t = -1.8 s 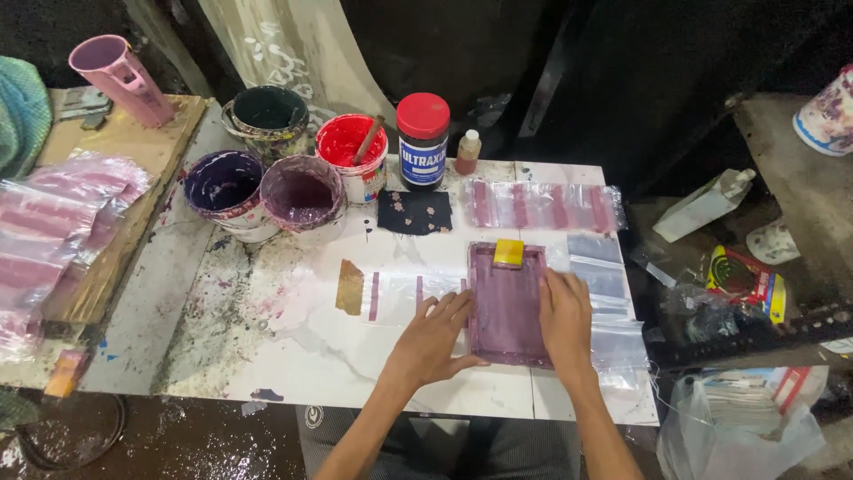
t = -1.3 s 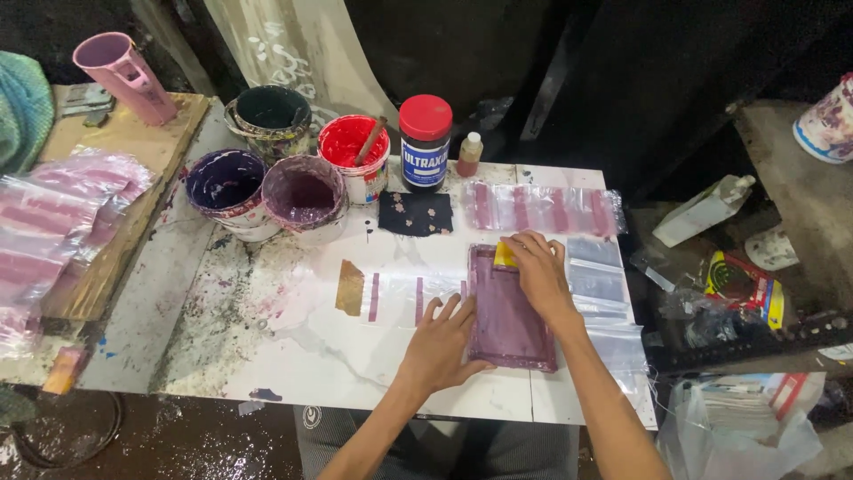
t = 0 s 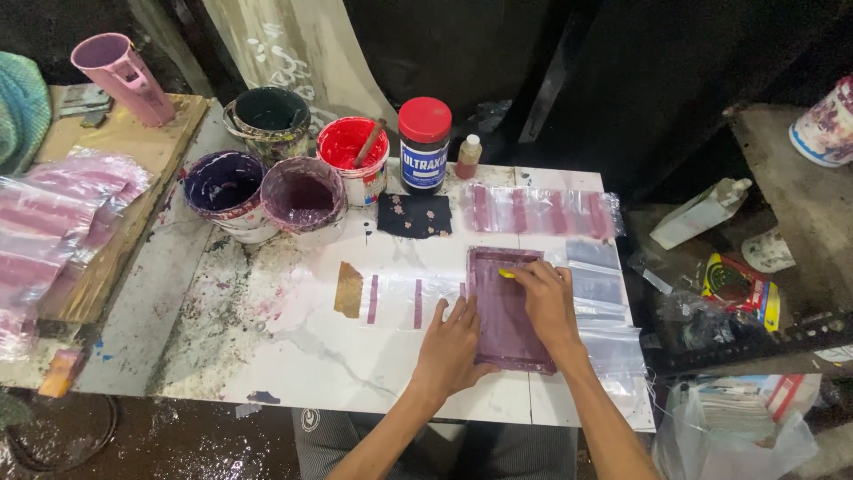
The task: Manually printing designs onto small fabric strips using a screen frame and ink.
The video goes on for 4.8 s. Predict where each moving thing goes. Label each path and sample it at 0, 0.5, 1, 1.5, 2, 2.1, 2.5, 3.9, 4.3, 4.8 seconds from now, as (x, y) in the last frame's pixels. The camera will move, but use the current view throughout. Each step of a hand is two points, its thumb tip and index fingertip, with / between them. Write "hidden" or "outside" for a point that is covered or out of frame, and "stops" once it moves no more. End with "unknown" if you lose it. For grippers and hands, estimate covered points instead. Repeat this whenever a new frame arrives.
small yellow squeegee: (510, 273) (516, 272) (507, 265) (505, 303) (514, 300) (513, 277) (507, 264) (501, 304) (510, 330) (512, 270)
right hand: (532, 282)/(506, 271) (536, 281)/(513, 268) (529, 279)/(510, 263) (527, 315)/(503, 300) (544, 315)/(508, 300) (531, 283)/(511, 274) (524, 272)/(506, 269) (526, 316)/(501, 302) (529, 336)/(506, 332) (529, 279)/(513, 276)

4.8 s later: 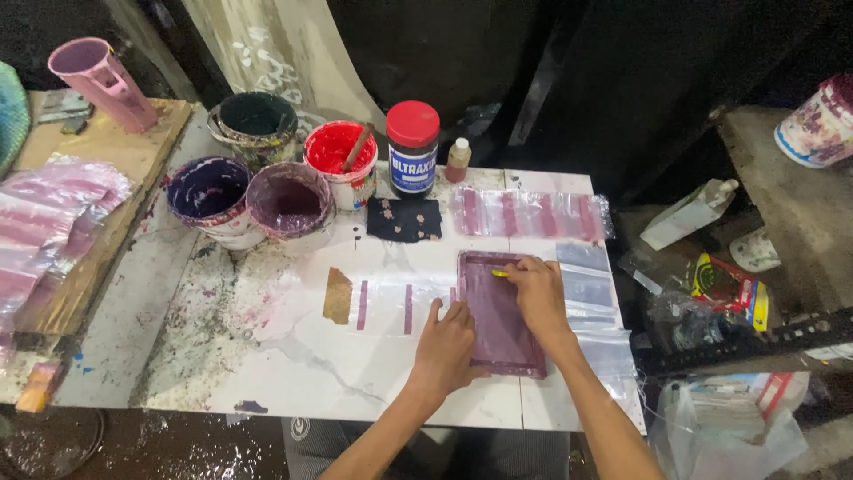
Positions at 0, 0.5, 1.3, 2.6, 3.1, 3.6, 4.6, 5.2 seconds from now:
small yellow squeegee: (503, 273) (505, 350) (494, 277) (497, 266) (496, 267) (500, 320) (494, 265) (496, 260)
right hand: (519, 282)/(504, 280) (530, 365)/(502, 347) (503, 280)/(494, 285) (506, 263)/(492, 261) (507, 266)/(495, 267) (517, 325)/(500, 325) (503, 262)/(491, 263) (529, 261)/(515, 253)

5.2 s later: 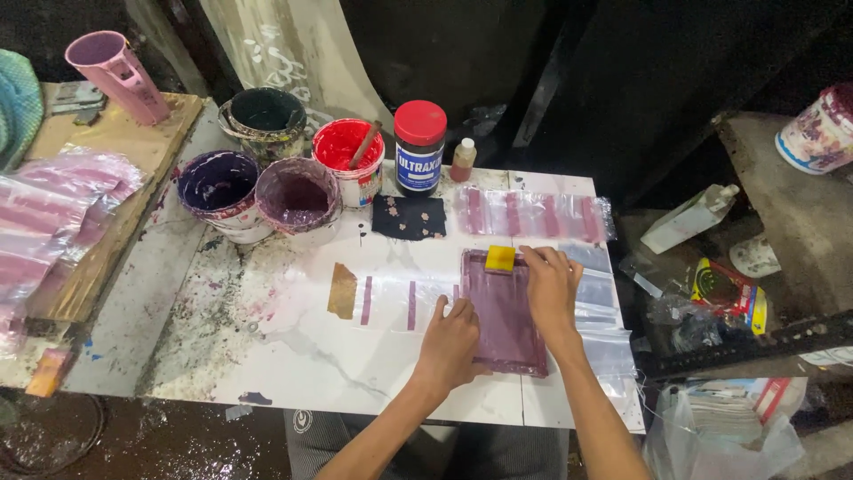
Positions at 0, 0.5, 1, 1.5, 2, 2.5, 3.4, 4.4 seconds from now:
left hand: (487, 372)/(471, 327) (420, 321)/(438, 303) (422, 319)/(434, 299) (425, 323)/(432, 311) (424, 323)/(430, 319) stops
right hand: (533, 260)/(518, 252) (540, 318)/(544, 302) (534, 334)/(546, 307) stops

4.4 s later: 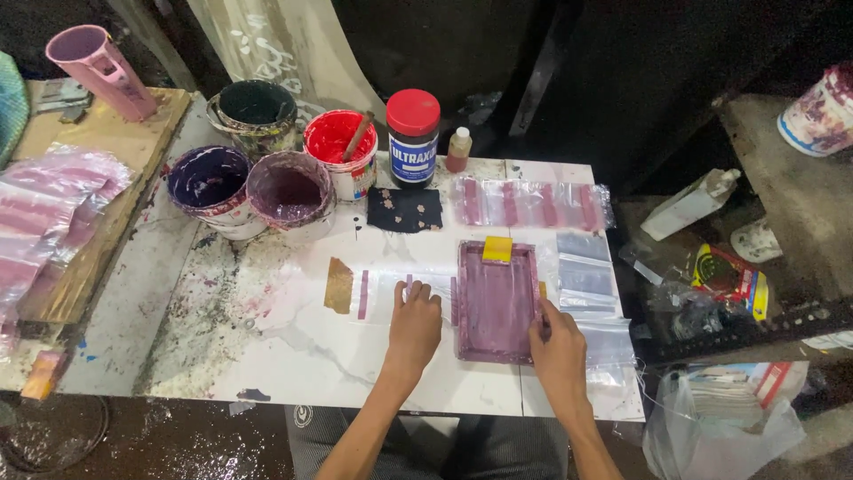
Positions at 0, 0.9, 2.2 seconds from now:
left hand: (421, 315)/(431, 312) (420, 319)/(435, 295) (443, 311)/(455, 282)

